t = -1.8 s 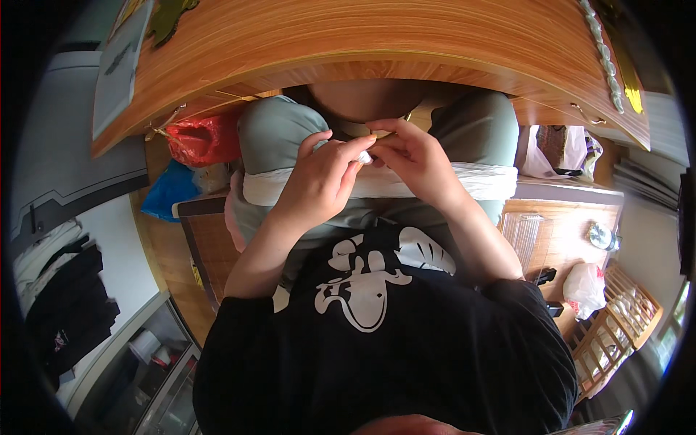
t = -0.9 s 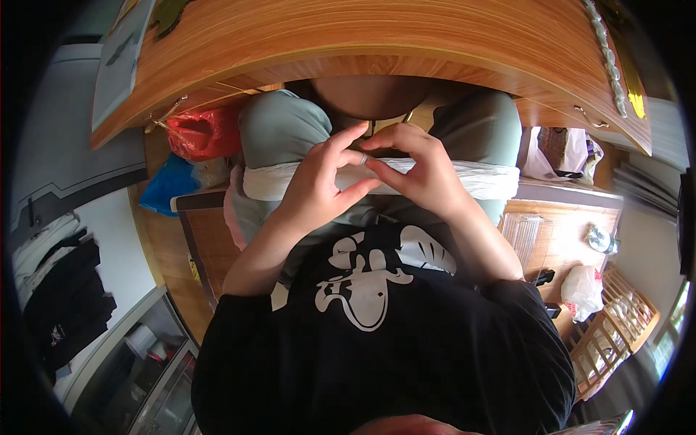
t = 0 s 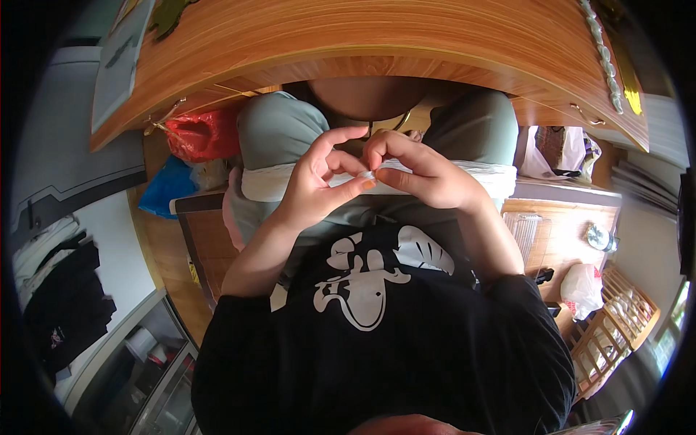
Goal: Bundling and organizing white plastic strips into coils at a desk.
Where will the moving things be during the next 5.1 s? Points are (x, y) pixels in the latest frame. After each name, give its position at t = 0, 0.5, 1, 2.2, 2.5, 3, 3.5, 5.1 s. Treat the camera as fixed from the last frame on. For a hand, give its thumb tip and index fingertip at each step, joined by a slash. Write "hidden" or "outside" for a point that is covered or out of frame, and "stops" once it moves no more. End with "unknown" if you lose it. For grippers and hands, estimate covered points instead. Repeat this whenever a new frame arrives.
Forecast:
white plastic strip coil: (368, 175) (371, 167) (376, 150) outside stops
left hand: (368, 187)/(362, 131) (361, 174)/(356, 130) (360, 161)/(356, 133) (343, 176)/(344, 161) (347, 169)/(348, 158) (347, 166)/(349, 155) (355, 157)/(354, 141) (362, 164)/(357, 151)
right hand: (384, 178)/(376, 170) (374, 188)/(375, 177) (380, 165)/(384, 149) outside outside (614, 29)/(615, 23) (591, 152)/(593, 149) (392, 165)/(390, 158)

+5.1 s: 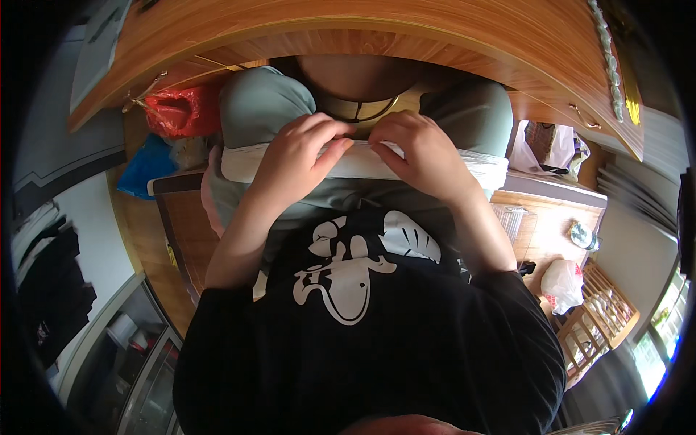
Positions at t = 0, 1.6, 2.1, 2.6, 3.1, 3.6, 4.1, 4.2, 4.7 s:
white plastic strip coil: hidden (321, 64) (297, 69) (342, 117) (372, 110) (376, 131) (339, 144) (351, 143) (398, 231)
left hand: (352, 146)/(347, 132) (107, 136)/(120, 158) (99, 133)/(111, 154) (191, 144)/(164, 113) (381, 136)/(367, 73) (346, 111)/(358, 70) (313, 112)/(312, 80) (320, 142)/(336, 106) (355, 303)/(378, 192)

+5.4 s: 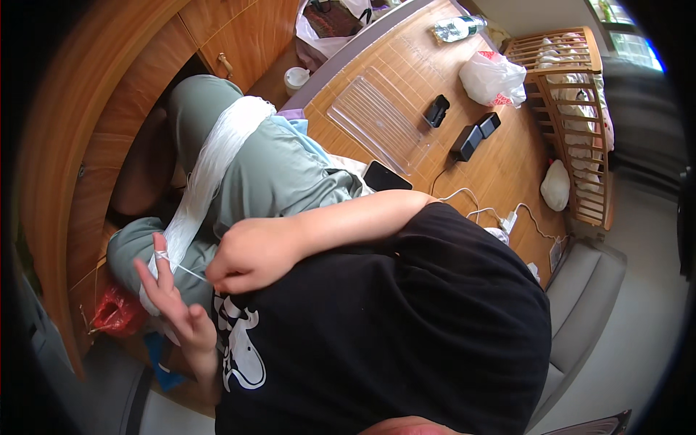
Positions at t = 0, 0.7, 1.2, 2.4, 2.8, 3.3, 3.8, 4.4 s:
white plastic strip coil: (164, 257) (143, 218) (168, 251) (163, 239) (164, 227) (164, 224) (176, 226) (177, 231)
left hand: (198, 309)/(134, 260) (161, 258)/(114, 222) (159, 290)/(133, 227) (163, 245)/(157, 225) (171, 236)/(152, 220) (168, 229)/(139, 215) (192, 232)/(155, 200) (189, 239)/(154, 207)
right hand: (224, 286)/(232, 279) (185, 257)/(193, 253) (178, 229)/(185, 227) (162, 230)/(176, 232) (164, 218)/(175, 227) (174, 225)/(179, 223) (163, 218)/(178, 221) (166, 210)/(169, 219)

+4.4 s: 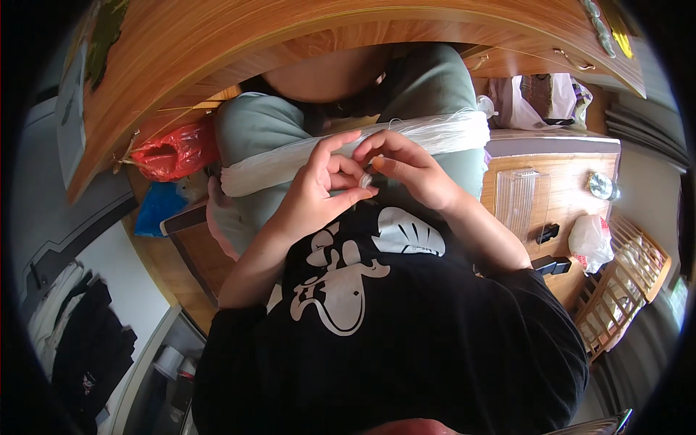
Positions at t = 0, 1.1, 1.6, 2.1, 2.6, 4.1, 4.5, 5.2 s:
white plastic strip coil: (365, 181) (611, 71) (603, 62) (607, 64) hidden hidden hidden hidden
left hand: (366, 194)/(356, 132) (355, 171)/(339, 124) (348, 168)/(335, 126) (350, 168)/(340, 129) (346, 165)/(337, 126) (315, 152)/(315, 129) (335, 141)/(341, 126) (366, 136)/(372, 122)
right hand: (377, 156)/(368, 162) (619, 76)/(620, 71) (615, 74)/(618, 69) (602, 63)/(614, 65) unknown

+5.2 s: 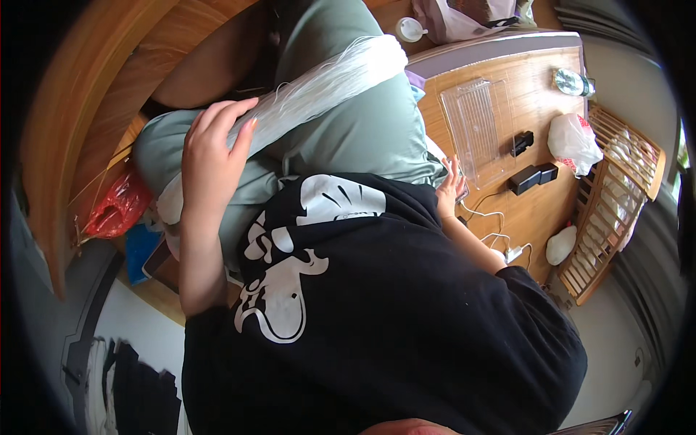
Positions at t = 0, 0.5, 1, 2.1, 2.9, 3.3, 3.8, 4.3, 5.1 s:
white plastic strip: hidden hidden (276, 81) hidden (71, 238) (76, 294) (140, 354) (196, 335) hidden
left hand: (247, 119)/(249, 102) (276, 95)/(268, 91) (270, 87)/(273, 85) (143, 248)/(118, 189) (93, 234)/(104, 243) (78, 319)/(91, 323) (102, 364)/(116, 360) (117, 353)/(132, 348) (284, 355)/(225, 374)
right hand: (441, 183)/(447, 160) (471, 173)/(469, 169) (502, 157)/(487, 162) (90, 272)/(112, 242) unknown

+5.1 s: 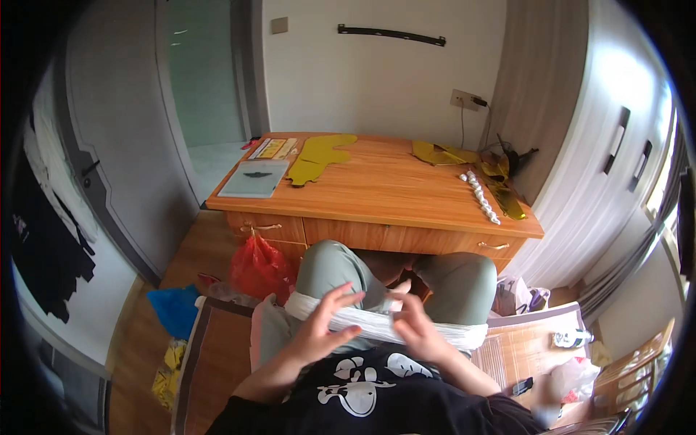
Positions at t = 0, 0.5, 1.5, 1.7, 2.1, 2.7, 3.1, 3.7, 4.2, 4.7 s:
white plastic strip: hidden hidden hidden hidden (359, 287) (355, 275) (348, 270) (357, 245) (347, 262) (364, 258)
left hand: (360, 327)/(350, 285) (364, 322)/(358, 298) (368, 291)/(368, 275) (361, 292)/(359, 271) (355, 290)/(351, 270) (336, 283)/(336, 254) (323, 262)/(344, 248) (365, 265)/(356, 233) (343, 264)/(350, 256) (367, 261)/(358, 241)
right hand: (394, 320)/(393, 294) (365, 345)/(361, 319) (372, 311)/(371, 308) (367, 313)/(366, 310) (372, 290)/(369, 295) (362, 287)/(361, 299) (366, 267)/(362, 276) (362, 270)/(359, 280) (372, 261)/(368, 271) (366, 273)/(366, 282)

